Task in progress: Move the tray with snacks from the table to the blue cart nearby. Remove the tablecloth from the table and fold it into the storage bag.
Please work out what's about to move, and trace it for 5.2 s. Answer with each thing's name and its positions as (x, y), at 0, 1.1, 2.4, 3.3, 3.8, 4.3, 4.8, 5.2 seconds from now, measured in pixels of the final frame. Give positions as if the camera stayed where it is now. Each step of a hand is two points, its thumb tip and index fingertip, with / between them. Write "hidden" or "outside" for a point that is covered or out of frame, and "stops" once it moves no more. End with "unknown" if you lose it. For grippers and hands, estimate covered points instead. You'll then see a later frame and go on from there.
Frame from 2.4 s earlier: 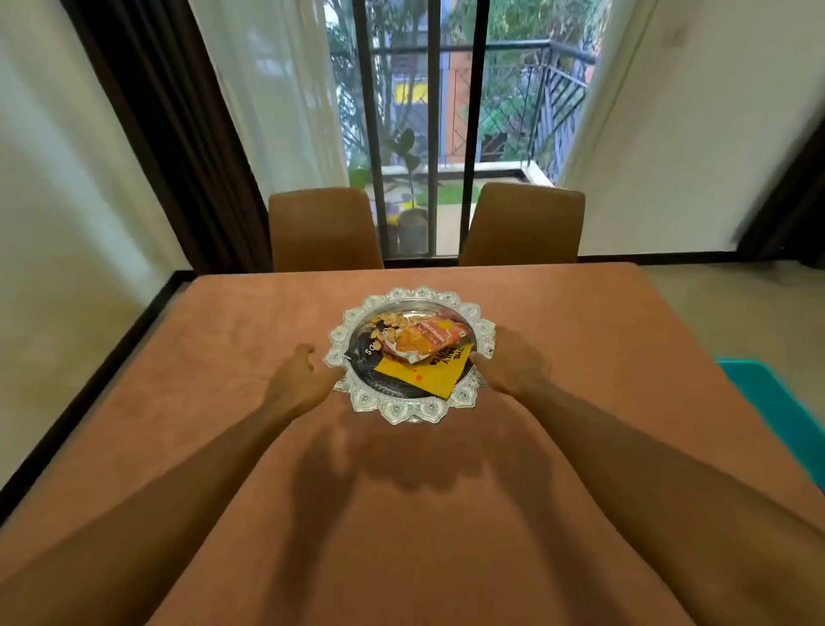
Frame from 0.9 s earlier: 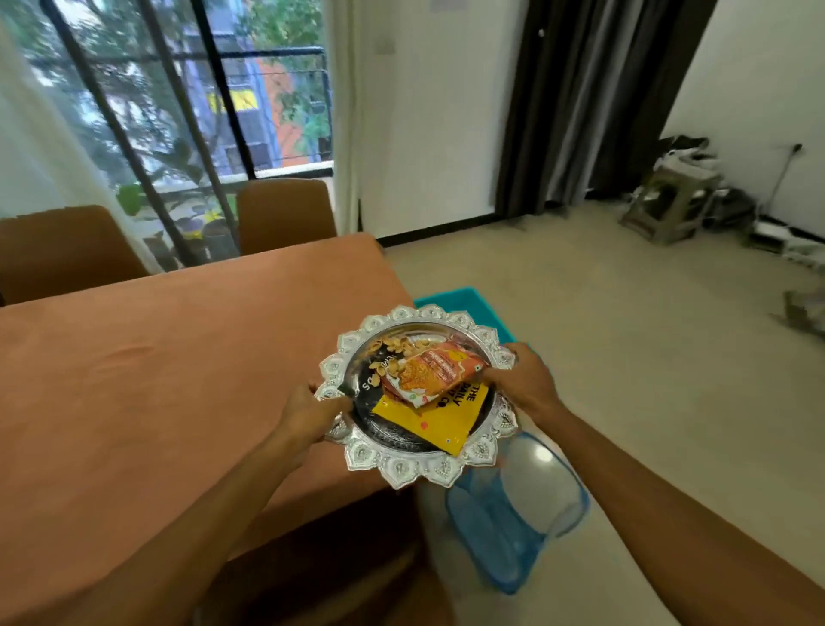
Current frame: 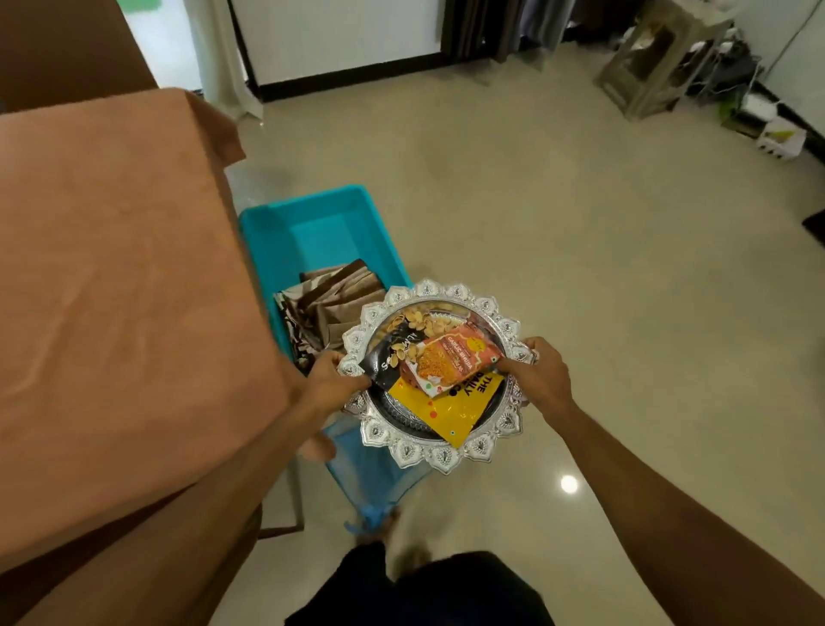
silver tray with snack packets: (436, 374) (438, 191) (310, 208) (312, 221) stops
plain orange-brown tablecloth: (116, 316) (116, 316) (116, 316) (116, 316) (116, 316) (116, 316) outside outside
left hand: (369, 384)/(348, 365) (412, 231)/(389, 233) (331, 255)/(317, 277) (490, 383)/(477, 379) (537, 572)/(522, 567) outside outside outside
right hand: (492, 365)/(516, 347) (462, 159)/(460, 151) (306, 172)/(297, 170) (439, 322)/(442, 325) (451, 525)/(452, 532) (205, 586)/(165, 569) (49, 518)/(83, 440) outside

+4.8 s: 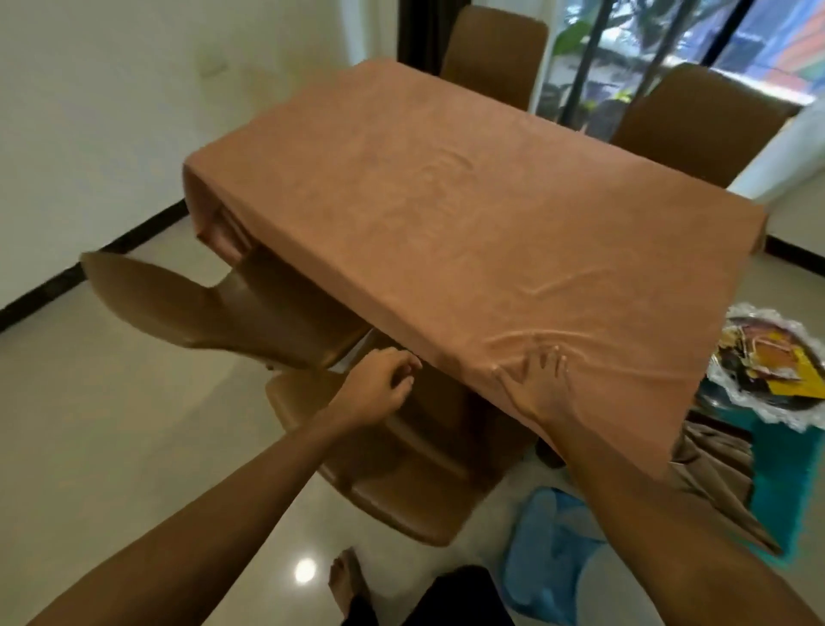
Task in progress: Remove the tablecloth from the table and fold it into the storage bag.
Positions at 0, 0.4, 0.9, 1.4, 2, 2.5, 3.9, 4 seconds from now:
plain orange-brown tablecloth: (477, 232) (458, 236) (444, 228) (430, 231) (429, 229) (434, 234) (448, 255) (453, 257)
left hand: (412, 379)/(420, 368) (378, 298)/(384, 274) (370, 267)/(373, 250) (271, 193)/(269, 187) (320, 204)/(325, 208) (287, 196)/(284, 186) (362, 225)/(380, 167) (375, 223)/(401, 164)
right hand: (499, 368)/(534, 348) (456, 292)/(507, 274) (395, 232)/(438, 221) (360, 223)/(394, 203) (368, 205)/(394, 207) (365, 221)/(390, 206) (427, 273)/(434, 227) (430, 279)/(435, 235)

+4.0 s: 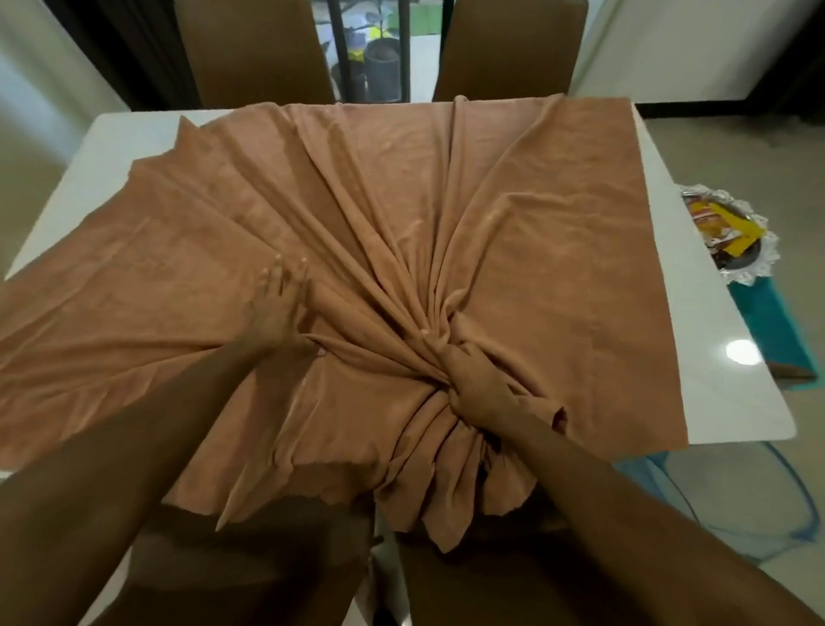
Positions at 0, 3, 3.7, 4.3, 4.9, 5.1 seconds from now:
plain orange-brown tablecloth: (380, 297) (389, 337) (376, 326) (372, 340) (387, 286) (387, 320)
left hand: (322, 354)/(300, 261) (388, 354)/(402, 315) (375, 347)/(372, 315) (376, 423)/(390, 366) (376, 289)/(383, 274) (361, 358)/(351, 361)
right hand: (457, 383)/(427, 330) (418, 355)/(412, 298) (425, 321)/(420, 279) (371, 263)/(399, 228) (432, 198)/(424, 172) (400, 329)/(404, 323)

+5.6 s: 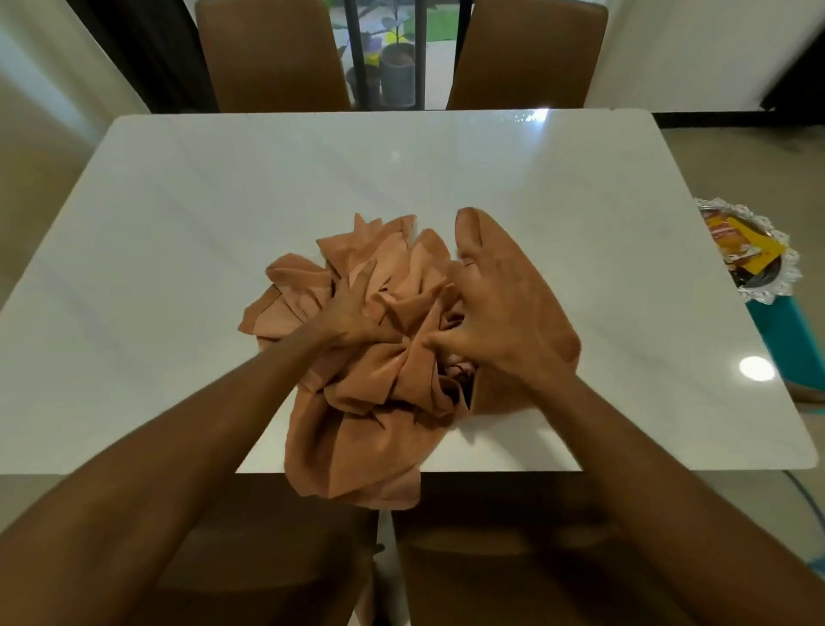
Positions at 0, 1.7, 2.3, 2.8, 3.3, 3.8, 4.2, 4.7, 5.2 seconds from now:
plain orange-brown tablecloth: (406, 348) outside (816, 605) (697, 509) (709, 510) (697, 514) (717, 510) (713, 496) (714, 531)
blue mesh storage bag: (780, 516) (780, 516) (780, 516) (732, 515) (746, 514) (745, 517) (740, 516) stops
left hand: (409, 338)/(373, 258) outside (775, 534)/(737, 520) (690, 507)/(673, 509) (688, 510)/(701, 508) (692, 510)/(697, 510) (688, 510)/(685, 514) (694, 509)/(701, 503) (699, 513)/(704, 504)
right hand: (420, 333)/(430, 253) outside outside (764, 508)/(745, 507) (702, 530)/(690, 526) (763, 513)/(755, 502) (709, 563)/(719, 561) (736, 512)/(723, 503) (800, 498)/(807, 470)

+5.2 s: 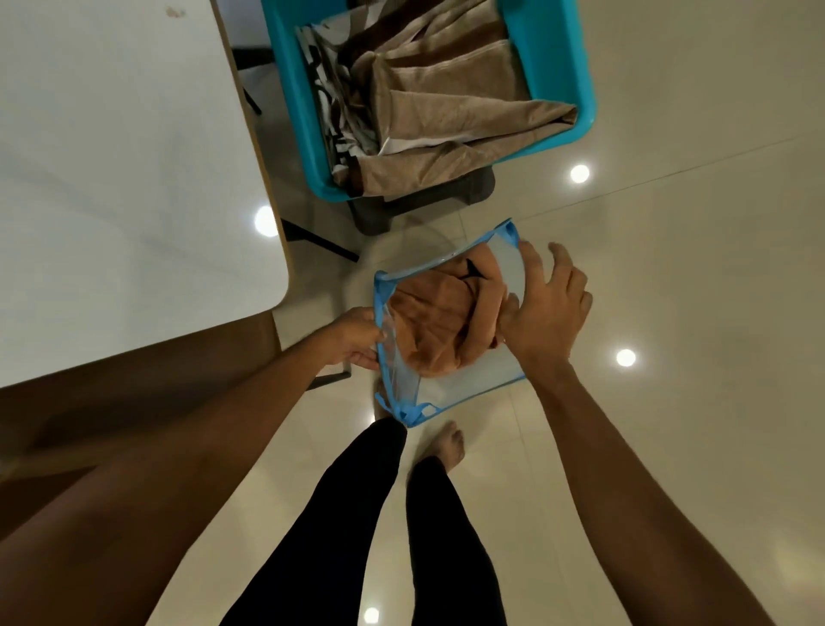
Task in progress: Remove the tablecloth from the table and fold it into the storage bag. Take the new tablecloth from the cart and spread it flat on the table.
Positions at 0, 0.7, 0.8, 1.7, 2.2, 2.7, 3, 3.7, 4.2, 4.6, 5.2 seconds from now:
blue mesh storage bag: (454, 325) (489, 344) (491, 345) (482, 344) stops
brown and white leaf-patterned tablecloth: (425, 103) (425, 103) (425, 103) (419, 40) (413, 54) outside outside outside outside outside outside
left hand: (387, 343)/(398, 329) (415, 347)/(416, 352) (411, 341)/(408, 346) (414, 129)/(394, 72) (407, 154)/(415, 139) outside unknown
right hand: (510, 291)/(526, 248) (568, 348)/(565, 332) (565, 341)/(566, 333) (474, 153)/(465, 81) (483, 131)/(468, 128) outside unknown

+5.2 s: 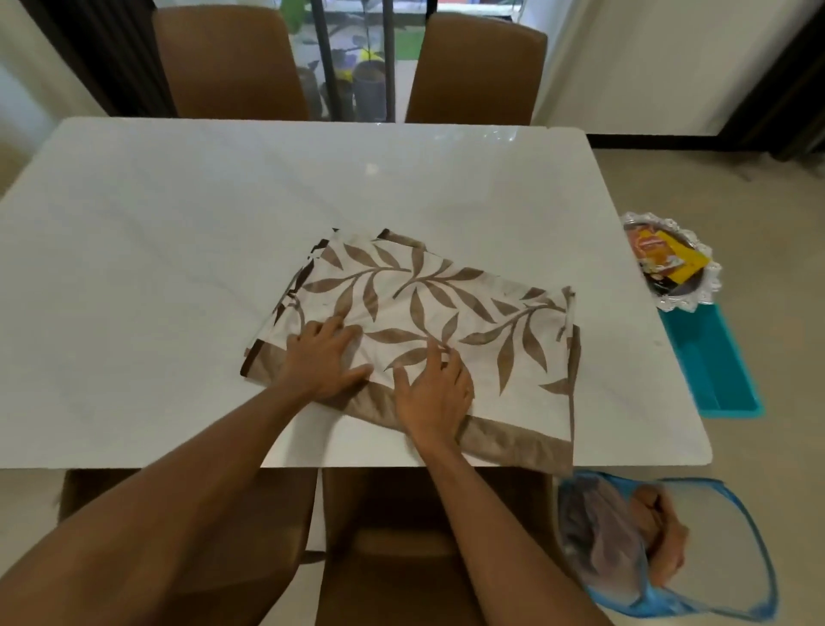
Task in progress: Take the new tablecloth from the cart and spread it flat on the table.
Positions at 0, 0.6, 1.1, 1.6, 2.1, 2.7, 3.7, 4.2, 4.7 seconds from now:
brown and white leaf-patterned tablecloth: (419, 348) (284, 320) (248, 315) (165, 322) (259, 311) (315, 317) (318, 310) (316, 321) (300, 318)
left hand: (372, 364)/(358, 328) (235, 372)/(226, 377) (164, 339)/(145, 345) (167, 296)/(156, 288) (375, 305)/(392, 286) (351, 319)/(347, 287) (301, 304)/(294, 287) (140, 344)/(122, 344) (142, 318)/(137, 327)
right hand: (401, 368)/(432, 342) (285, 335)/(291, 311) (245, 338)/(266, 303) (159, 237)/(192, 236) (443, 257)/(425, 251) (368, 332)/(372, 308) (375, 318)/(398, 294) (192, 398)/(216, 347) (192, 363)/(197, 351)

